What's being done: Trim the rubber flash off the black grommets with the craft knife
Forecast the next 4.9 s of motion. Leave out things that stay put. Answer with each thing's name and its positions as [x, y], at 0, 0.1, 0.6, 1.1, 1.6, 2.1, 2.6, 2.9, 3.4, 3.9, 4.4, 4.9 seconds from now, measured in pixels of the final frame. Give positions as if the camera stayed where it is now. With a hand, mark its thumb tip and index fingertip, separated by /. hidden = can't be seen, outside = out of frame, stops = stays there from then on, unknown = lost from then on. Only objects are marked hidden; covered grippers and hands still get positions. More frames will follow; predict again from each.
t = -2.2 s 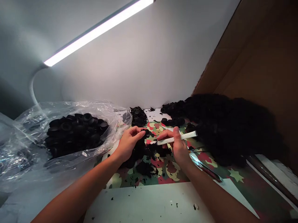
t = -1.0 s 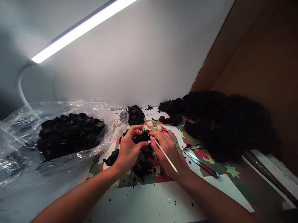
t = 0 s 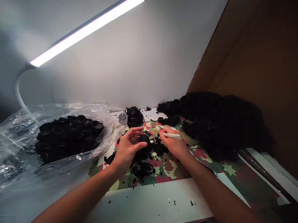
white-handled craft knife: [171, 135] [171, 136] [170, 155] [165, 146] [176, 148] [169, 154] [177, 147] [172, 148] [172, 145] [159, 142] [171, 128] [157, 141]
left hand: [148, 144]/[143, 130] [148, 144]/[145, 132] [148, 142]/[142, 124] [149, 145]/[144, 124] [146, 138]/[142, 133] [147, 140]/[141, 134] [144, 136]/[140, 134] [143, 137]/[139, 136] [147, 144]/[146, 131] [147, 147]/[147, 142] [149, 146]/[146, 145] [148, 145]/[144, 145]
right hand: [162, 132]/[164, 137] [160, 133]/[164, 138] [151, 142]/[151, 148] [158, 134]/[153, 134] [155, 136]/[158, 144] [151, 142]/[151, 146] [155, 135]/[154, 140] [151, 139]/[154, 147] [152, 139]/[156, 147] [149, 139]/[146, 140] [157, 130]/[159, 138] [149, 140]/[150, 145]

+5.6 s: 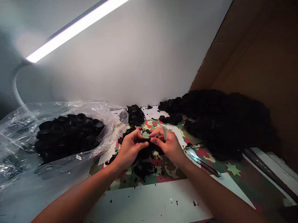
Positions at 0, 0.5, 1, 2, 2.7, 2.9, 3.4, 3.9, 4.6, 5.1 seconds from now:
white-handled craft knife: [165, 133] [164, 127] [164, 128] [159, 140] [166, 125] [182, 122] [176, 156] [170, 164] [176, 144] [176, 157]
left hand: [149, 142]/[142, 142] [150, 146]/[145, 147] [149, 141]/[147, 134] [151, 147]/[152, 140] [156, 149]/[151, 139] [154, 145]/[154, 136] [148, 143]/[144, 123] [147, 145]/[144, 122] [150, 145]/[146, 123] [146, 144]/[145, 144]
right hand: [152, 137]/[151, 138] [156, 133]/[158, 139] [155, 131]/[155, 142] [155, 138]/[153, 144] [160, 129]/[162, 131] [170, 123]/[165, 135] [154, 143]/[154, 147] [152, 147]/[147, 148] [157, 135]/[156, 139] [154, 145]/[154, 149]

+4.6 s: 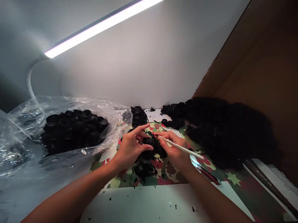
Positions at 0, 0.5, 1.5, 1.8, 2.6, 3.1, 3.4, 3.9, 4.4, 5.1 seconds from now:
white-handled craft knife: [179, 147] [178, 160] [165, 172] [175, 158] [176, 152] [163, 158] [162, 157] [163, 153] [174, 154] [180, 151]
left hand: [153, 146]/[150, 125] [148, 145]/[148, 144] [146, 147]/[143, 147] [150, 147]/[143, 148] [155, 146]/[155, 136] [153, 146]/[152, 141] [152, 146]/[153, 141] [155, 146]/[152, 139] [154, 143]/[153, 133] [151, 139]/[147, 133]
right hand: [160, 137]/[159, 140] [157, 147]/[157, 150] [152, 150]/[147, 152] [154, 146]/[154, 153] [161, 134]/[158, 144] [156, 143]/[153, 142] [157, 142]/[153, 141] [164, 138]/[162, 140] [160, 134]/[157, 138] [157, 140]/[156, 144]

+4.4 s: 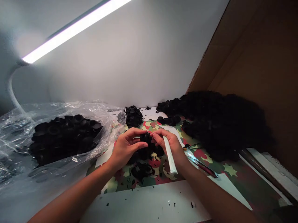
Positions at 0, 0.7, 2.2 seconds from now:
white-handled craft knife: [169, 152] [174, 149] [189, 146]
left hand: [148, 143]/[147, 133] [145, 139]/[141, 134] [141, 137]/[144, 129]
right hand: [154, 134]/[151, 137] [151, 140]/[151, 144] [161, 131]/[164, 137]

